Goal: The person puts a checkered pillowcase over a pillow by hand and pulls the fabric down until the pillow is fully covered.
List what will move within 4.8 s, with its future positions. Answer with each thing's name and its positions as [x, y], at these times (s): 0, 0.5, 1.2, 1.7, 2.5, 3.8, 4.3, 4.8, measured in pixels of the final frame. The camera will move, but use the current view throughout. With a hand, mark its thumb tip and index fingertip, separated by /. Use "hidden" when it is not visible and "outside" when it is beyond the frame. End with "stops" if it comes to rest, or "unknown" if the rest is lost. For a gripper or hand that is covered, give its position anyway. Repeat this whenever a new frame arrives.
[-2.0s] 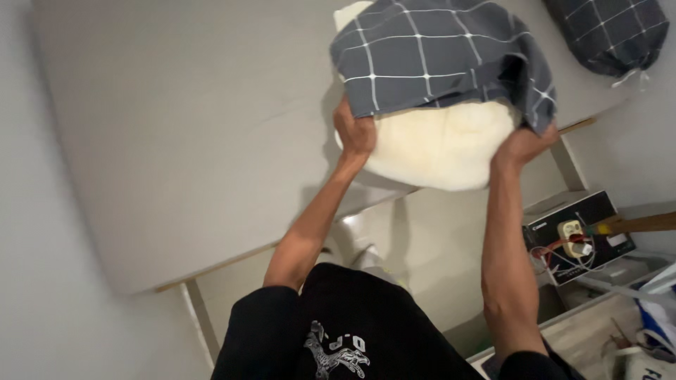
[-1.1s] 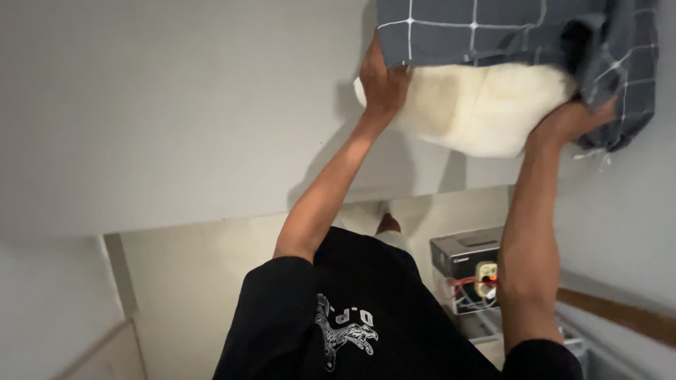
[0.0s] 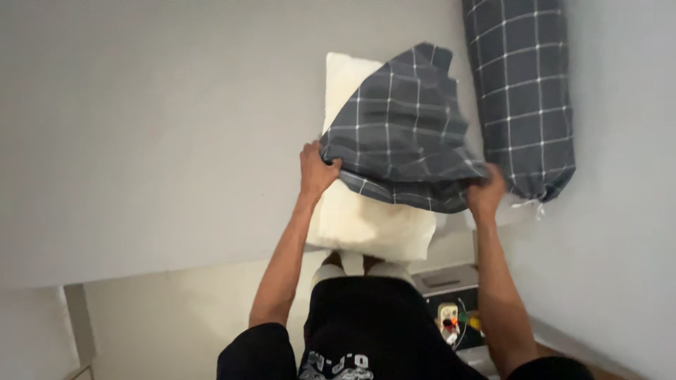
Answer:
gray checkered pillowcase: [404, 129] outside [374, 44] [379, 46] [369, 129] [399, 158] [406, 170] [451, 128]
cream white pillow: [370, 206] [370, 206] [370, 206] [370, 206] [378, 232] [382, 239] [393, 243] [415, 219]
left hand: [329, 157]/[321, 146] outside [311, 115]/[301, 93] [343, 135]/[332, 130] [335, 207]/[325, 198] [307, 133]/[330, 130] [331, 135]/[345, 134] [380, 160]/[379, 158]
right hand: [468, 177]/[476, 168] outside [458, 126]/[463, 124] [447, 141]/[448, 138] [453, 206]/[448, 204] [463, 234]/[461, 221] [516, 199]/[514, 178] [537, 151]/[536, 154]

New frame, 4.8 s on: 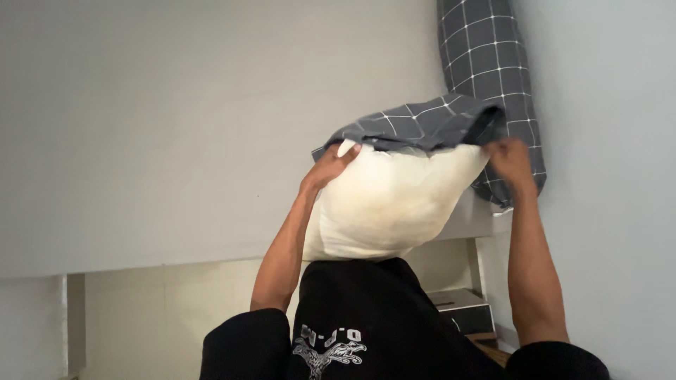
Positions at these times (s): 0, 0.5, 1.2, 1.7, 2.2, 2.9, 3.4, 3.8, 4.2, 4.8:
gray checkered pillowcase: [417, 125] [396, 136] [366, 144] [404, 142] [392, 134] [402, 142] [399, 139] [422, 148] [422, 149] [415, 135]
cream white pillow: [389, 198] [392, 195] [402, 209] [393, 203] [378, 202] [373, 192] [369, 191] [377, 197] [379, 199] [388, 195]
left hand: [358, 148]/[358, 152] [351, 142]/[366, 148] [407, 171]/[391, 155] [378, 166]/[366, 169] [409, 155]/[407, 148] [441, 183]/[434, 137] [423, 171]/[427, 143] [395, 157]/[398, 137] [399, 154]/[396, 126] [344, 116]/[346, 107]
right hand: [492, 144]/[492, 148] [464, 134]/[454, 138] [400, 141]/[406, 143] [470, 122]/[468, 119] [454, 141]/[447, 138] [449, 154]/[447, 153] [444, 158]/[443, 156] [463, 181]/[463, 182] [433, 185]/[442, 179] [485, 182]/[492, 185]

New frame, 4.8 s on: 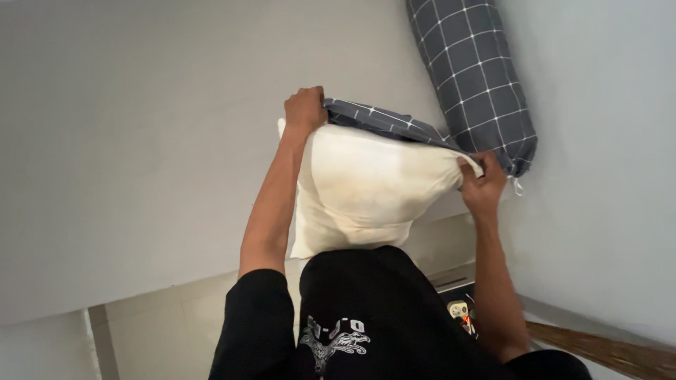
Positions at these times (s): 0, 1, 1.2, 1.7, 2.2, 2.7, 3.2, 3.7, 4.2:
gray checkered pillowcase: [389, 121] [375, 126] [376, 125] [376, 128] [383, 131] [371, 118] [368, 119] [368, 124] [363, 126]
left hand: [319, 112]/[320, 103] [304, 131]/[303, 124] [307, 133]/[305, 129] [320, 138]/[317, 138] [327, 167]/[322, 146] [313, 128]/[297, 125] [301, 129]/[297, 124] [299, 124]/[292, 128] [301, 127]/[299, 128]
right hand: [462, 159]/[470, 161] [474, 145]/[481, 150] [477, 143]/[483, 150] [482, 137]/[490, 145] [479, 132]/[489, 139] [462, 139]/[467, 136] [464, 140]/[464, 131] [464, 144]/[468, 156] [444, 155]/[446, 143]

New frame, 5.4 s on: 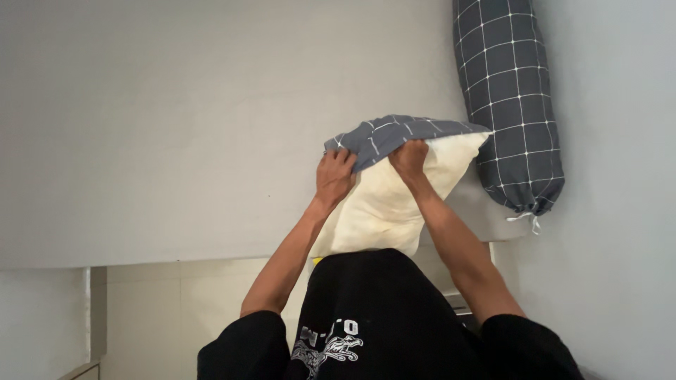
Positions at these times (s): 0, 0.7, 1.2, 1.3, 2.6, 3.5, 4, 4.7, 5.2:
gray checkered pillowcase: [391, 133] [390, 124] [400, 124] [397, 123] [400, 118] [406, 133] [403, 128] [431, 144] [413, 141]
cream white pillow: [386, 195] [389, 191] [395, 188] [395, 187] [387, 181] [375, 194] [379, 197] [395, 203] [396, 203]
left hand: [350, 170]/[354, 158] [374, 154]/[346, 141] [367, 145]/[360, 131] [366, 147]/[361, 133] [409, 172]/[409, 147] [437, 161]/[436, 154] [409, 155]/[410, 148] [380, 145]/[377, 128] [359, 145]/[368, 136]
right hand: [388, 140]/[390, 140] [383, 141]/[383, 132] [403, 142]/[405, 142] [444, 127]/[459, 115] [473, 140]/[472, 141] [443, 199]/[452, 194] [453, 176]/[460, 164] [488, 179]/[493, 170] [480, 176]/[491, 168]

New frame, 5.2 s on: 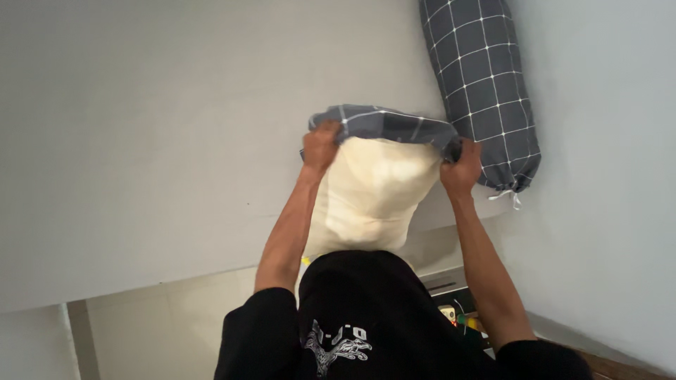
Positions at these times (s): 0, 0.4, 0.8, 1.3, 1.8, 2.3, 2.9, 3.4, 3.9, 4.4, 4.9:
gray checkered pillowcase: [382, 125] [382, 130] [379, 128] [380, 129] [375, 134] [374, 131] [367, 127] [358, 134] [348, 129] [334, 129] [347, 113]
cream white pillow: [372, 188] [371, 193] [370, 193] [364, 196] [357, 199] [363, 197] [360, 194] [353, 196] [348, 192] [331, 194] [351, 188]
left hand: [329, 135]/[338, 125] [333, 144]/[337, 139] [341, 147]/[340, 129] [344, 150]/[349, 133] [342, 176]/[349, 164] [330, 165]/[336, 153] [328, 163]/[336, 153] [309, 168]/[311, 152] [335, 172]/[317, 154] [362, 160]/[333, 137] [360, 146]/[343, 124]
right hand: [450, 153]/[458, 144] [448, 169]/[452, 165] [448, 147]/[449, 148] [347, 178]/[352, 151] [336, 158]/[342, 140] [375, 156]/[378, 141] [422, 123]/[432, 110] [416, 145]/[422, 139] [399, 151]/[402, 137] [367, 171]/[364, 155] [409, 170]/[420, 161]

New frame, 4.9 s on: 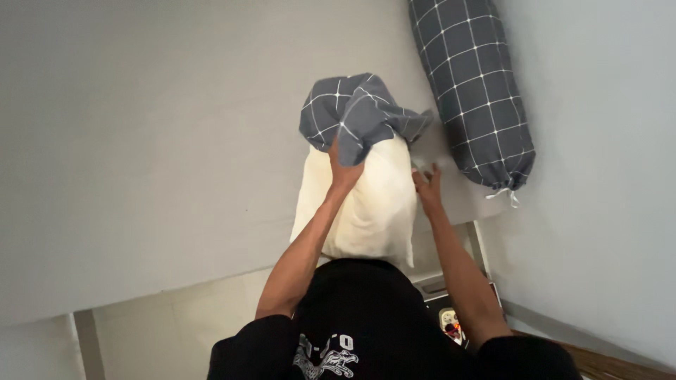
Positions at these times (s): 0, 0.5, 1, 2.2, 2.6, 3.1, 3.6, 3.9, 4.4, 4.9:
gray checkered pillowcase: [354, 114] [376, 90] [332, 98] [249, 146] [266, 128] [325, 48] [331, 118] [321, 132] [314, 134] [314, 120]
cream white pillow: [359, 190] [375, 177] [355, 178] [322, 201] [325, 191] [367, 143] [367, 197] [362, 203] [359, 208] [359, 197]
left hand: [367, 146]/[350, 125] [339, 142]/[348, 134] [306, 154]/[318, 148] [273, 184]/[281, 179] [272, 172]/[272, 167] [333, 111]/[343, 100] [325, 170]/[334, 162] [317, 189]/[327, 181] [274, 191]/[271, 191] [286, 169]/[285, 169]
right hand: [415, 170]/[426, 159] [462, 59]/[465, 52] [376, 116]/[379, 95] [275, 139]/[270, 127] [318, 111]/[313, 107] [381, 45]/[383, 34] [382, 106]/[379, 99] [365, 127]/[358, 125] [388, 133]/[381, 126] [390, 134]/[389, 125]

